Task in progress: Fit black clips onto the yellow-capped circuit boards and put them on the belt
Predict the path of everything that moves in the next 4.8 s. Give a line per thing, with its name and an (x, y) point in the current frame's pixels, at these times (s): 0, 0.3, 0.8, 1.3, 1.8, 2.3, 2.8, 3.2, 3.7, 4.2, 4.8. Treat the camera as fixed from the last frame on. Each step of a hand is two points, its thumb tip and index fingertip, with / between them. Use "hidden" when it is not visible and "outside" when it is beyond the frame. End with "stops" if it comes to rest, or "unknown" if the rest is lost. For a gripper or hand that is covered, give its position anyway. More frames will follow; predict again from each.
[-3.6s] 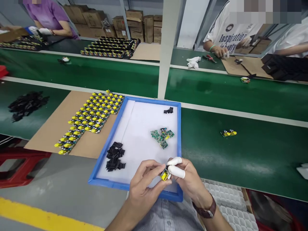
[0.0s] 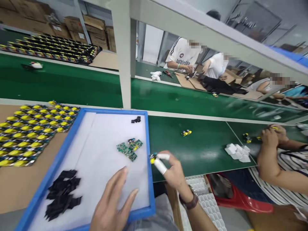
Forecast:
yellow-capped circuit board: (153, 159) (189, 137) stops
yellow-capped circuit board: (132, 155) (132, 155) (132, 155) (132, 155) (132, 155) (132, 155) (132, 155) (133, 159) hidden hidden (125, 190)
black plastic clip: hidden hidden hidden hidden hidden (81, 186) (118, 185) (147, 165) (139, 175) (133, 179) (129, 181)
left hand: (132, 190)/(128, 171) (120, 193)/(121, 178) (15, 224)/(6, 214) (50, 201)/(51, 190) (71, 212)/(66, 188) (58, 200)/(57, 184) (95, 178)/(99, 164) (130, 164)/(136, 158) (133, 183)/(138, 173) (128, 181)/(131, 182) (124, 183)/(127, 187)
right hand: (157, 161)/(156, 158) (177, 140)/(184, 131) (180, 132)/(188, 125) (94, 199)/(96, 197) (87, 180)/(85, 181) (96, 183)/(96, 182) (115, 191)/(110, 190) (147, 166)/(145, 164) (140, 179)/(135, 170) (141, 178)/(136, 171) (132, 188)/(129, 181)

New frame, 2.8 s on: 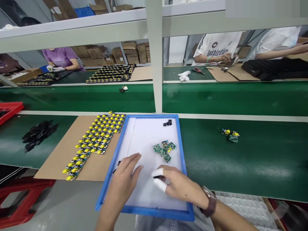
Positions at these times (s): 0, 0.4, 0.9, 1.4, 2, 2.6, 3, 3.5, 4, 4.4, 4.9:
yellow-capped circuit board: (167, 157) (168, 157) hidden hidden (164, 182) (161, 182) (166, 177) (167, 177) (170, 179) (171, 181) (172, 182)
black plastic clip: (158, 176) (182, 164) (176, 172) (170, 175) (166, 175) (180, 171) (177, 179) (174, 177) (173, 179) stops
left hand: (141, 166)/(143, 156) (166, 160)/(171, 156) (171, 178)/(175, 171) (166, 175)/(169, 177) (163, 176)/(165, 180) (162, 188)/(163, 176) (167, 185)/(165, 166) (167, 186)/(168, 169) (170, 189)/(170, 176) (170, 192)/(171, 178) (172, 191)/(174, 177)
right hand: (156, 181)/(152, 179) (183, 165)/(181, 163) (177, 176)/(171, 166) (177, 175)/(172, 168) (170, 182)/(167, 175) (184, 172)/(183, 167) (181, 181)/(177, 178) (178, 180)/(176, 177) (178, 183)/(174, 181) stops

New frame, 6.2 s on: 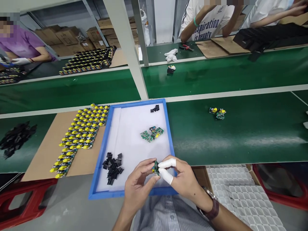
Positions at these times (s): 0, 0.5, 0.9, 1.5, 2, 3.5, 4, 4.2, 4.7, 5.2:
yellow-capped circuit board: (155, 168) (157, 170) (157, 168) (153, 169) (209, 123) (221, 115) stops
yellow-capped circuit board: hidden hidden hidden hidden hidden (141, 139) (138, 143) (128, 158) (139, 158) (144, 164)
left hand: (156, 177)/(154, 166) (158, 178)/(158, 166) (156, 172)/(159, 160) (155, 174)/(157, 162) (150, 165)/(147, 153) (132, 154)/(137, 145) (137, 147)/(140, 138) (123, 159)/(125, 150) (139, 163)/(139, 151) (146, 170)/(144, 157)
right hand: (162, 170)/(158, 170) (162, 171)/(157, 172) (163, 173)/(160, 162) (160, 176)/(155, 167) (211, 123)/(211, 119) (161, 160)/(152, 167) (163, 162)/(156, 163) (162, 163)/(150, 163) (152, 165)/(147, 165) (150, 162)/(147, 159)

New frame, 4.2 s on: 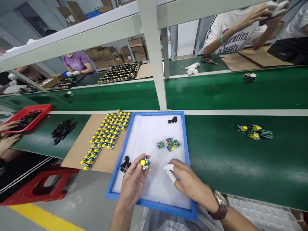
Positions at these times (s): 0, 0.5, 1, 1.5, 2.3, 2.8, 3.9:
yellow-capped circuit board: (145, 163) (155, 166) (159, 172) (162, 175) (165, 179) (167, 179) (170, 181)
black plastic clip: (168, 172) (165, 176) (163, 171) (167, 173) (169, 179) (170, 180) (172, 178)
left hand: (141, 163)/(144, 155) (155, 171)/(156, 159) (162, 180)/(160, 166) (163, 182)/(164, 168) (167, 187)/(166, 170) (169, 188)/(168, 173) (172, 189)/(171, 177)
right hand: (177, 176)/(165, 174) (168, 176)/(163, 175) (167, 172)/(164, 169) (170, 175)/(169, 173) (174, 183)/(168, 180) (176, 185)/(169, 183) (178, 183)/(172, 183)

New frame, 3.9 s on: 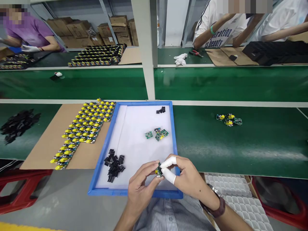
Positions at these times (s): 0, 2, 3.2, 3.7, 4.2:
yellow-capped circuit board: (159, 170) (221, 116) (226, 125) stops
yellow-capped circuit board: (149, 135) (149, 135) (149, 135) (144, 141) (144, 159)
black plastic clip: hidden hidden (147, 158) (161, 154) (159, 157)
left hand: (160, 178)/(159, 167) (134, 170)/(133, 161) (128, 156)/(130, 145) (144, 145)/(148, 137) (139, 157)/(145, 155)
right hand: (166, 171)/(160, 172) (214, 117)/(219, 113) (149, 157)/(142, 154) (164, 160)/(159, 152) (161, 162)/(157, 155)

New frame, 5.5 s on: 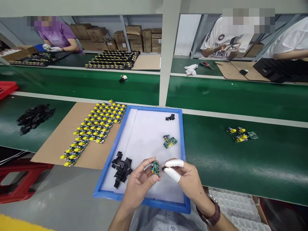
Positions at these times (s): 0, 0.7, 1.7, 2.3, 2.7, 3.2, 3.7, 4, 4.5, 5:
yellow-capped circuit board: (155, 168) (162, 172) (162, 176) (164, 178) (165, 176) (165, 179) (164, 179) (166, 180) (166, 181) (166, 183)
black plastic clip: (164, 168) (165, 173) (165, 176) (166, 177) (167, 175) (167, 177) (169, 177) (169, 175) (167, 178) (167, 180)
left hand: (158, 176)/(156, 159) (163, 181)/(162, 167) (166, 184)/(166, 168) (167, 186)/(167, 172) (168, 184)/(169, 170) (166, 184)/(168, 171) (164, 183)/(167, 170) (162, 182)/(169, 173) (162, 183)/(169, 175) (163, 183)/(168, 176)
right hand: (167, 170)/(165, 167) (169, 178)/(165, 174) (170, 179)/(166, 178) (170, 180)/(165, 178) (171, 178)/(168, 176) (170, 180)/(166, 177) (172, 178)/(168, 173) (173, 189)/(168, 176) (167, 188)/(166, 180) (170, 190)/(168, 183)

